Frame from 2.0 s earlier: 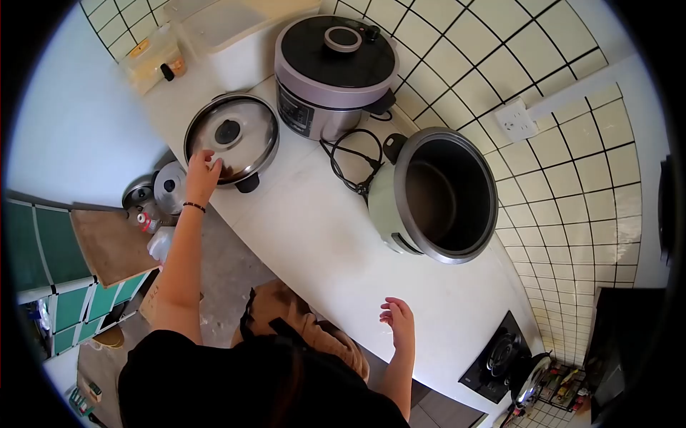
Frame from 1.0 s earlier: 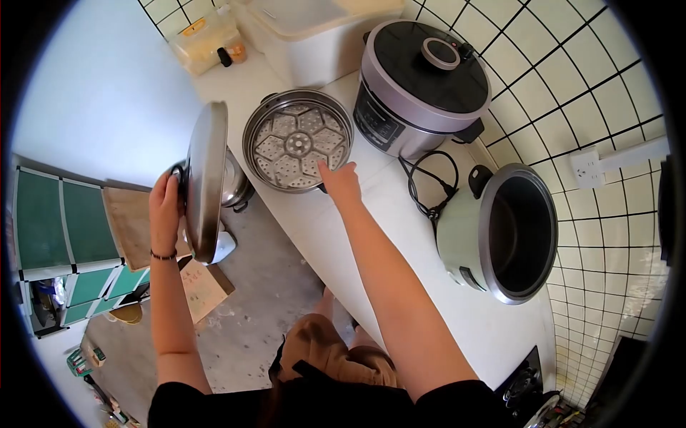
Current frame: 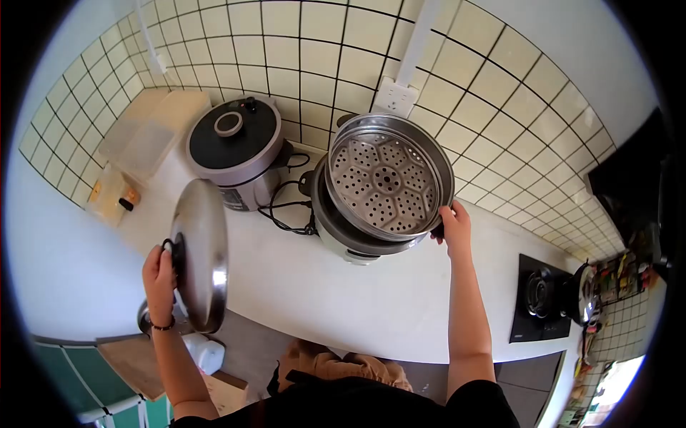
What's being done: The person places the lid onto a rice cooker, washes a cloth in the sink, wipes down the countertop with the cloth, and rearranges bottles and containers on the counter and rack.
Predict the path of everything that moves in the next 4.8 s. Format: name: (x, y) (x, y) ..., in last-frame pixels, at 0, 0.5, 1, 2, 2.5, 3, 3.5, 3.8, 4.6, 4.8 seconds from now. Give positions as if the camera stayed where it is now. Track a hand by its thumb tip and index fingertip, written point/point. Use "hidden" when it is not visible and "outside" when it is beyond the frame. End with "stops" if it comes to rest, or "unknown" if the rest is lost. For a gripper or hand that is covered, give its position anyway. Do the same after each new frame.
steel lid with black knob: (199, 255) (307, 191) (374, 172) (383, 179) stops
perforated steel steamer tray: (388, 177) (382, 190) (387, 204) (382, 204) (379, 204) (375, 200) (375, 201) (375, 201) (389, 210) (389, 210)
left hand: (166, 251)/(166, 265) (288, 161)/(271, 173) (371, 143)/(353, 151) (394, 162)/(378, 164) (397, 165)/(379, 167) (313, 139)/(319, 141) (324, 147)/(333, 148) (315, 145)/(322, 141) (436, 401)/(446, 386) (430, 423)/(435, 413)
right hand: (442, 208)/(438, 210) (432, 201)/(430, 205) (433, 202)/(430, 206) (438, 204)/(432, 210) (437, 205)/(431, 211) (438, 211)/(432, 207) (440, 205)/(433, 197) (442, 207)/(434, 202) (442, 375)/(446, 364) (452, 405)/(457, 395)

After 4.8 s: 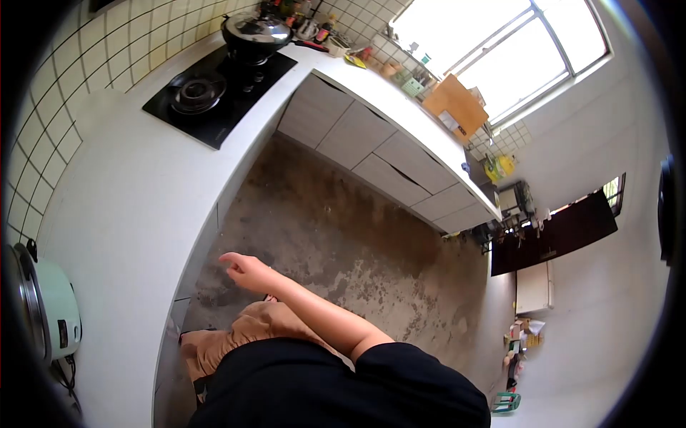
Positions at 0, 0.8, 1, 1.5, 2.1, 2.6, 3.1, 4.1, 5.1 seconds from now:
small thin yellowish stick: hidden hidden hidden hidden hidden (426, 134) (426, 134) (435, 75) (433, 64)
left hand: (223, 326)/(216, 310) (482, 165)/(498, 128) (469, 51)/(481, 38) (476, 142)/(474, 149) (473, 168)/(470, 171) (451, 137)/(448, 138) (415, 105)/(413, 106) (406, 99)/(404, 100) (420, 109)/(418, 110)
right hand: (229, 271)/(221, 259) (389, 227)/(381, 221) (414, 207)/(404, 204) (433, 265)/(429, 266) (519, 175)/(517, 172) (507, 111)/(504, 112) (455, 105)/(453, 102) (433, 78)/(434, 80) (443, 145)/(442, 147)

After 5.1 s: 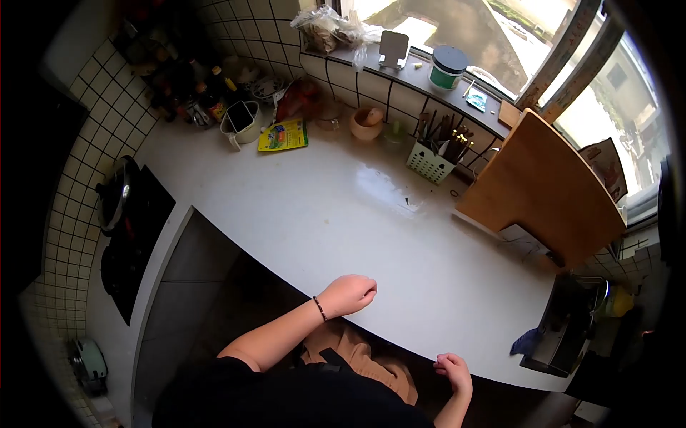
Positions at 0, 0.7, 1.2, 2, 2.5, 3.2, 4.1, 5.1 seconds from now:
dark blue striped cloth: (526, 342) (526, 342) (526, 342) (551, 347) (566, 347) (568, 348) (572, 344) (565, 346)
left hand: (371, 293)/(369, 294) (490, 398)/(488, 394) (521, 362)/(528, 355) (554, 338)/(554, 338) (572, 335)/(568, 336) stops

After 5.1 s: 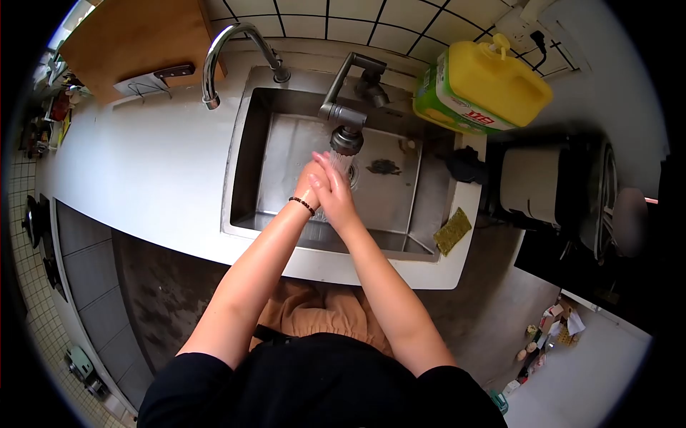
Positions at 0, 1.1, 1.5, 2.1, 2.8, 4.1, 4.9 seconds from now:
dark blue striped cloth: (325, 193) (332, 204) (347, 202) (333, 194) (339, 194) (344, 208) (356, 218)
left hand: (339, 170)/(335, 166) (318, 175)/(328, 183) (333, 171)/(349, 181) (348, 221)/(345, 211) (346, 211)/(339, 203) (361, 220)/(355, 206) (361, 232)/(353, 227)
right hand: (319, 177)/(320, 158) (349, 187)/(347, 199) (358, 173)/(359, 168) (334, 157)/(329, 161) (344, 159)/(338, 172) (350, 176)/(346, 188) (364, 180)/(362, 200)

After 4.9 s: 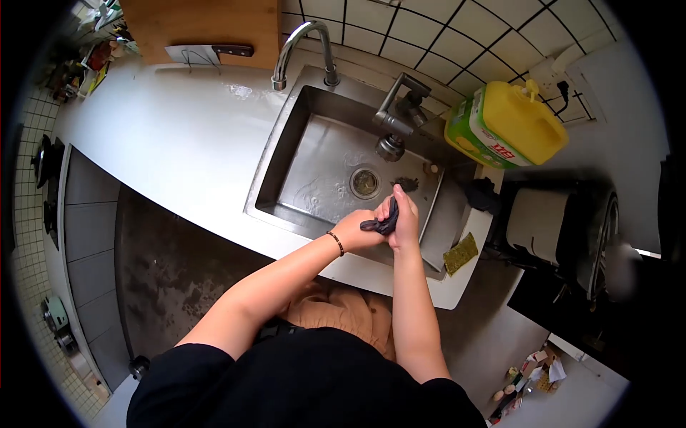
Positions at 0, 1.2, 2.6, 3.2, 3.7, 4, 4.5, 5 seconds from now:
dark blue striped cloth: (384, 219) (396, 210) (411, 241) (492, 163) (510, 126) (502, 140) (373, 201) (367, 176)
left hand: (383, 235)/(376, 230) (380, 212)/(388, 211) (390, 237)/(388, 226) (491, 142)/(507, 149) (500, 100)/(517, 109) (489, 115)/(510, 123) (356, 188)/(378, 189) (349, 162)/(371, 158)
right hand: (397, 186)/(392, 204) (459, 204)/(438, 193) (434, 243)/(434, 238) (545, 117)/(541, 102) (540, 106)/(532, 91) (534, 106)/(526, 90) (439, 141)/(435, 112) (428, 156)/(432, 131)

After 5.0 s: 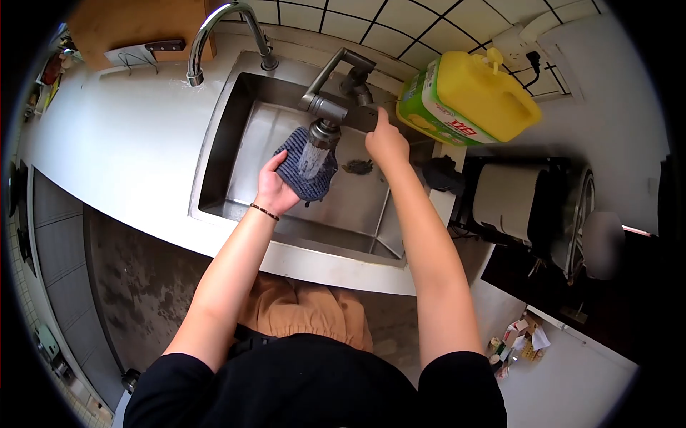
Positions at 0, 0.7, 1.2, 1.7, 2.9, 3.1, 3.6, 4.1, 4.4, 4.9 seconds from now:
dark blue striped cloth: (307, 166) (289, 187) (299, 204) (311, 206) (273, 176) (295, 182) (317, 198) (305, 187) (293, 189) (309, 195)
left hand: (286, 152)/(310, 145) (270, 173)/(293, 165) (278, 188)/(300, 182) (288, 187)/(314, 184) (279, 180)/(282, 165) (302, 194)/(305, 184) (342, 204)/(336, 196) (333, 185)/(326, 191) (316, 172)/(309, 202) (334, 187)/(334, 191)
right hand: (376, 137)/(381, 109) (348, 221)/(349, 204) (343, 227)/(342, 208) (348, 222)/(348, 205) (306, 174)/(291, 177) (314, 171)/(297, 169) (314, 174)/(303, 169) (304, 173)/(290, 171) (311, 173)/(301, 179) (321, 178)/(307, 176)

